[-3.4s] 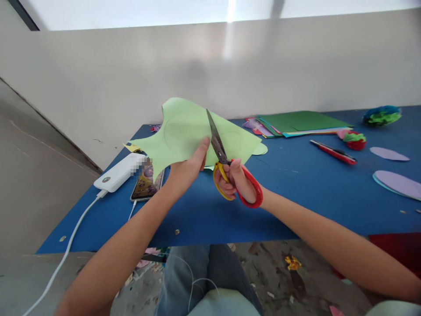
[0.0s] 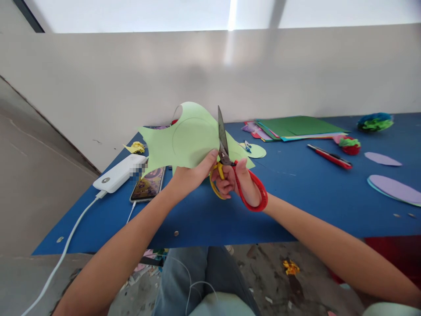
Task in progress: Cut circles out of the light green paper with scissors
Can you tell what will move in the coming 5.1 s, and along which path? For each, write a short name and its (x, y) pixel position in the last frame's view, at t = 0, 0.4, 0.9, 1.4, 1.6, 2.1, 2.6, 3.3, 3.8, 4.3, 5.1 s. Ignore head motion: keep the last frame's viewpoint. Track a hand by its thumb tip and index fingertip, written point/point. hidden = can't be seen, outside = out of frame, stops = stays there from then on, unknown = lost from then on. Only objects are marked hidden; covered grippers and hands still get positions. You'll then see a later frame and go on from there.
light green paper sheet: (192, 139) (190, 137) (190, 138) (191, 139) (191, 140) (189, 136) (188, 134) (185, 131) (181, 129) (204, 143) (172, 122)
scissors with red and yellow handles: (226, 160) (224, 159) (222, 162) (223, 161) (223, 161) (224, 161) (223, 160) (222, 161) (220, 164) (217, 182) (229, 155)
right hand: (241, 155)/(217, 181) (240, 155)/(217, 181) (233, 159)/(215, 183) (238, 158)/(216, 183) (238, 158)/(217, 183) (237, 159)/(217, 183) (234, 159)/(218, 183) (227, 163)/(219, 181) (231, 167)/(215, 186) (223, 161)/(205, 183) (219, 157)/(219, 156)

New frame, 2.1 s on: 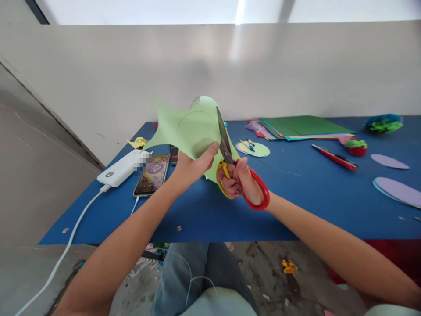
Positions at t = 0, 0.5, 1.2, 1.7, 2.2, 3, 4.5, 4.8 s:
light green paper sheet: (194, 132) (193, 129) (191, 127) (186, 125) (209, 139) (177, 117) (185, 122) (184, 121)
scissors with red and yellow handles: (228, 158) (228, 157) (227, 158) (224, 161) (221, 179) (233, 152) (234, 164) (243, 144)
left hand: (222, 142)/(213, 157) (221, 143)/(211, 155) (214, 144)/(200, 156) (212, 130)/(202, 149) (210, 139)/(203, 151) (190, 124)/(193, 134) (193, 124)/(191, 139) (194, 124)/(193, 143)
right hand: (242, 156)/(221, 180) (239, 156)/(221, 180) (232, 160)/(222, 178) (236, 165)/(218, 183) (227, 158)/(208, 180) (223, 154)/(223, 153) (236, 140)/(218, 166) (229, 149)/(234, 150)

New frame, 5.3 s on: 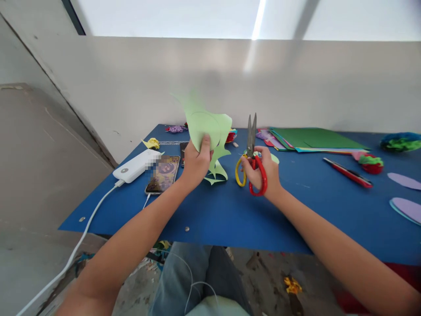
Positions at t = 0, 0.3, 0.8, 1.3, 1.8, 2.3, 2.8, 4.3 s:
light green paper sheet: (207, 126) (208, 127) (201, 125) (193, 120) (202, 123) (213, 131) (215, 132) (221, 133)
scissors with red and yellow handles: (251, 154) (249, 160) (246, 159) (239, 170) (243, 169) (243, 168) (244, 166) (246, 165)
left hand: (214, 131)/(211, 146) (211, 133)/(211, 145) (209, 128)/(207, 145) (208, 129)/(209, 146) (218, 138)/(217, 158) (237, 143)/(229, 171) (239, 147)/(229, 173) (239, 151)/(228, 173)
right hand: (240, 159)/(249, 152) (232, 167)/(239, 171) (260, 165)/(231, 176) (254, 165)/(222, 191) (259, 165)/(224, 188) (266, 165)/(222, 187) (269, 164)/(222, 188) (266, 161)/(229, 182)

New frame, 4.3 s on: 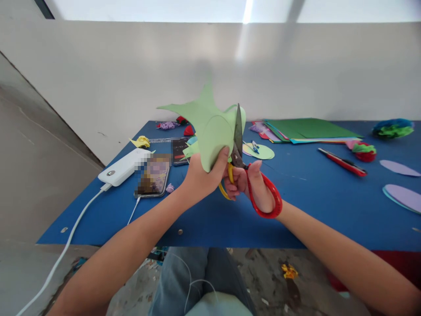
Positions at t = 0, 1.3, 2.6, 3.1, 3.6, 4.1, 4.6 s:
light green paper sheet: (210, 128) (210, 125) (216, 142) (225, 141) (222, 142) (229, 140) (212, 143)
scissors with red and yellow handles: (239, 162) (241, 162) (243, 163) (248, 162) (245, 162) (249, 161) (242, 164)
right hand: (259, 157)/(221, 181) (254, 157)/(228, 183) (253, 155)/(229, 178) (256, 149)/(229, 176) (257, 154)/(227, 177) (261, 151)/(235, 177) (251, 158)/(225, 182)

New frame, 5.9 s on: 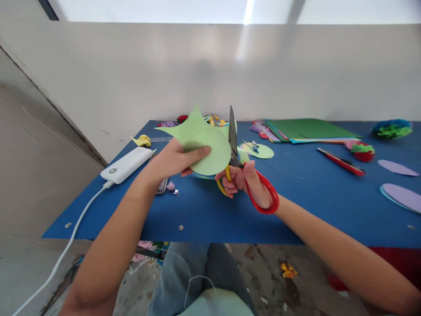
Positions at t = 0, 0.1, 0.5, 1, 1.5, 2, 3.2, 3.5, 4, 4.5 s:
light green paper sheet: (204, 144) (204, 143) (225, 149) (225, 145) (207, 128) (203, 129) (203, 133) (202, 133) (203, 133) (208, 139)
scissors with red and yellow handles: (236, 162) (235, 162) (243, 160) (246, 157) (234, 160) stops
left hand: (216, 149)/(207, 155) (216, 148)/(208, 154) (226, 178)/(227, 169) (239, 161)/(237, 168) (214, 140)/(210, 146) (220, 140)/(214, 156) (230, 147)/(222, 166) (228, 145)/(219, 167) (229, 144)/(219, 169) (237, 152)/(225, 178)
right hand: (251, 158)/(220, 181) (250, 158)/(221, 181) (252, 149)/(228, 176) (253, 146)/(232, 169) (240, 151)/(225, 178) (239, 157)/(222, 183) (248, 159)/(210, 180) (249, 158)/(214, 181) (248, 158)/(216, 181) (253, 156)/(220, 183)

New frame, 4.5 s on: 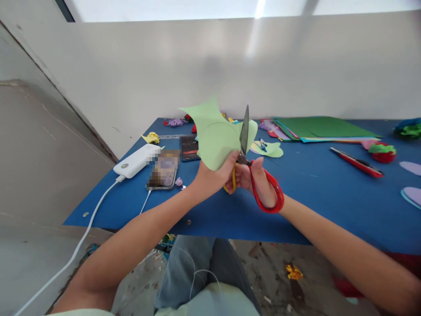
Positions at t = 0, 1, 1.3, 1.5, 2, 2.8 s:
left hand: (245, 150)/(232, 175) (243, 149)/(227, 172) (233, 149)/(220, 165) (226, 144)/(221, 160) (233, 140)/(228, 158) (237, 145)/(231, 160)
right hand: (262, 153)/(228, 180) (261, 155)/(231, 176) (253, 153)/(230, 176) (248, 155)/(228, 179) (249, 156)/(225, 180) (264, 160)/(220, 180)

